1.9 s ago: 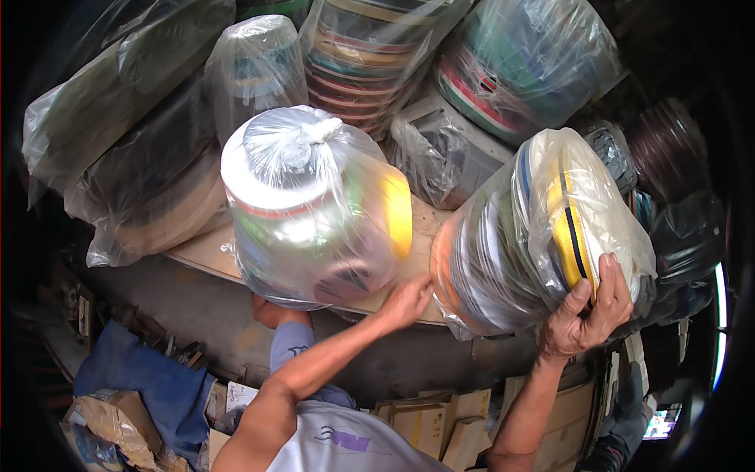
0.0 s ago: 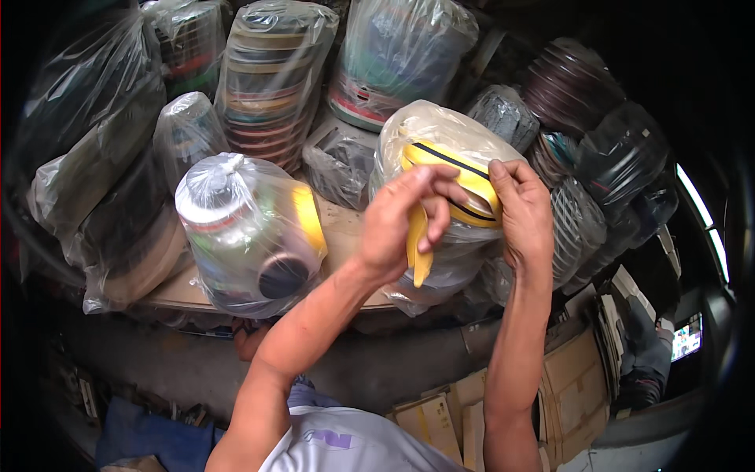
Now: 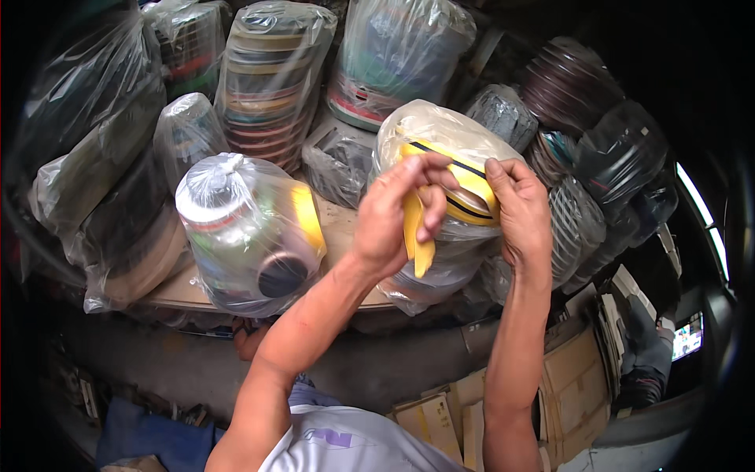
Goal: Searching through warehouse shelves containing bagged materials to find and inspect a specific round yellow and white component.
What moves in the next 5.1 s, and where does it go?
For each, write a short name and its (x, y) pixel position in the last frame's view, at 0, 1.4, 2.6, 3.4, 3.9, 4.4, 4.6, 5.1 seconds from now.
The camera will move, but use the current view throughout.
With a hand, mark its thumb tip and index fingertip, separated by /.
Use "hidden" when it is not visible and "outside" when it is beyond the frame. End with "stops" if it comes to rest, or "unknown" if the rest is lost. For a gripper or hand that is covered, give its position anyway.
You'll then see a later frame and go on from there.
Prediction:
yellow and white webbing roll with black stripe: (454, 177) (460, 176) (456, 168) (467, 175) (452, 196) (444, 340) (490, 387) (458, 407)
clear taped bag of grey and orange webbing rolls: (442, 212) (443, 232) (448, 228) (448, 226) (442, 233) (444, 195) (443, 215) (443, 220)
short yellow webbing strip: (416, 236) hidden (404, 217) (403, 235) (400, 234) (398, 233) (398, 232) hidden
left hand: (418, 165)/(455, 166) (446, 159)/(452, 147) (417, 194)/(414, 175) (416, 220)/(413, 205) (424, 229)/(410, 192) (423, 220)/(411, 202) (413, 218)/(407, 207) (406, 231)/(408, 209)
right hand: (493, 160)/(485, 174) (481, 173)/(480, 154) (441, 223)/(470, 180) (428, 199)/(430, 162) (443, 260)/(443, 229) (471, 405)/(470, 394) (510, 426)/(538, 407) (462, 416)/(481, 404)

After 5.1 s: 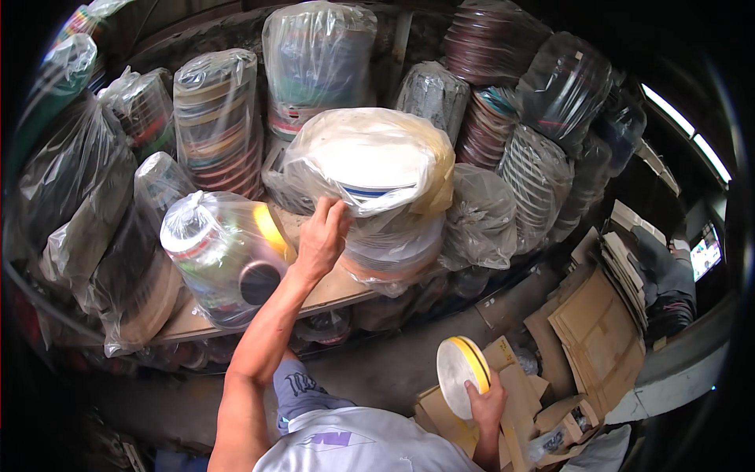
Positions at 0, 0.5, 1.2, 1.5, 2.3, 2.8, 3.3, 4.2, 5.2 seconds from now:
yellow and white webbing roll with black stripe: (462, 376) (445, 395) (471, 400) (491, 392) (557, 376) (556, 376) (563, 371) (423, 427) (401, 436)
short yellow webbing strip: hidden hidden hidden hidden hidden hidden hidden (305, 226) (351, 330)
left hand: (349, 218)/(341, 198) (297, 113)/(293, 109) (284, 136)/(278, 127) (350, 133)/(335, 115) (302, 121)/(291, 113) (306, 123)/(295, 113) (303, 124)/(293, 116) (311, 228)/(306, 210) (345, 331)/(350, 321)
right hand: (469, 385)/(486, 369) (450, 403)/(467, 388) (474, 406)/(490, 398) (502, 401)/(515, 395) (566, 400)/(575, 395) (564, 404)/(573, 396) (542, 405)/(548, 390) (418, 438)/(433, 429) (403, 443)/(416, 433)

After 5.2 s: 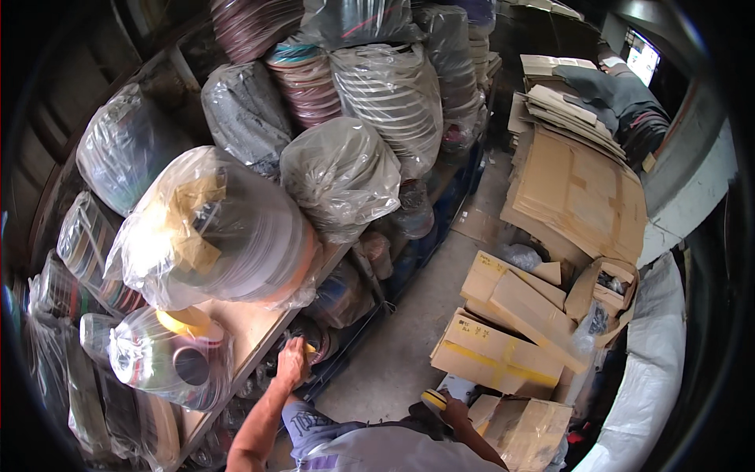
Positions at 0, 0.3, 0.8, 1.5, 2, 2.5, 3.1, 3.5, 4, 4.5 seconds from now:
yellow and white webbing roll with black stripe: (436, 405) (429, 388) (424, 391) (411, 387) (424, 384) (429, 373) (411, 372) (414, 363) (416, 365) (386, 337)
short yellow webbing strip: (309, 348) (303, 341) (293, 343) (290, 343) (294, 341) (281, 320) (249, 332) (237, 323) hidden hidden
left hand: (305, 352)/(303, 341) (298, 338)/(304, 326) (292, 338)/(294, 327) (289, 336)/(293, 326) (290, 337)/(294, 326) (275, 316)/(275, 303) (248, 325)/(244, 311) (242, 320)/(232, 308) (259, 335)/(248, 325) (220, 370)/(211, 363)
right hand: (443, 410)/(449, 394) (433, 400)/(441, 389) (426, 394)/(437, 389) (412, 390)/(423, 382) (424, 388)/(433, 381) (432, 382)/(441, 372) (416, 383)/(422, 372) (420, 375)/(424, 362) (419, 372)/(415, 362) (388, 336)/(394, 326)

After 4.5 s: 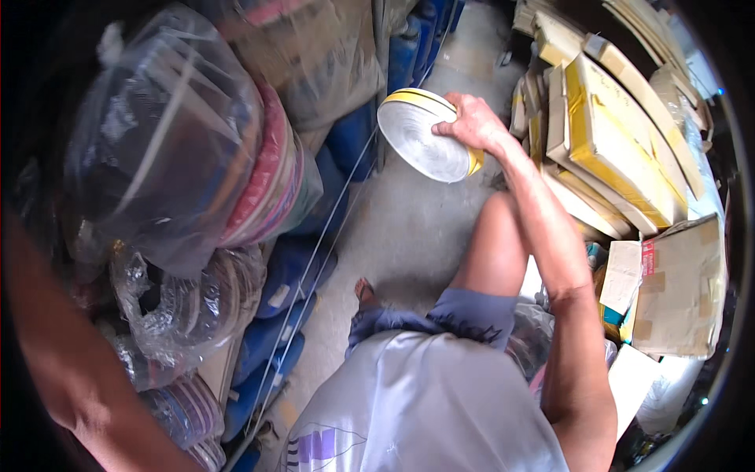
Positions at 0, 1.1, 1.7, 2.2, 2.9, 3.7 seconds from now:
yellow and white webbing roll with black stripe: (429, 136) (529, 211) (471, 356) outside outside outside
left hand: (49, 350)/(36, 335) (463, 147)/(479, 146) (364, 263)/(388, 236) outside outside outside
right hand: (440, 129)/(444, 107) (513, 318)/(544, 312) (464, 468)/(520, 463) outside outside outside

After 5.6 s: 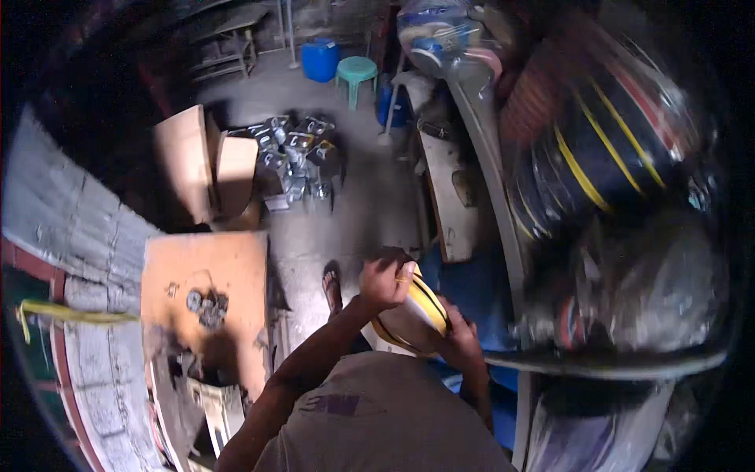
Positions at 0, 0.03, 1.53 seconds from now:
yellow and white webbing roll with black stripe: (408, 313) (406, 289) (346, 92)
short yellow webbing strip: (405, 276) (399, 258) hidden
left hand: (408, 268)/(407, 267) (400, 247)/(399, 246) (318, 82)/(320, 82)
right hand: (428, 331)/(436, 299) (424, 313)/(432, 281) (369, 96)/(375, 87)

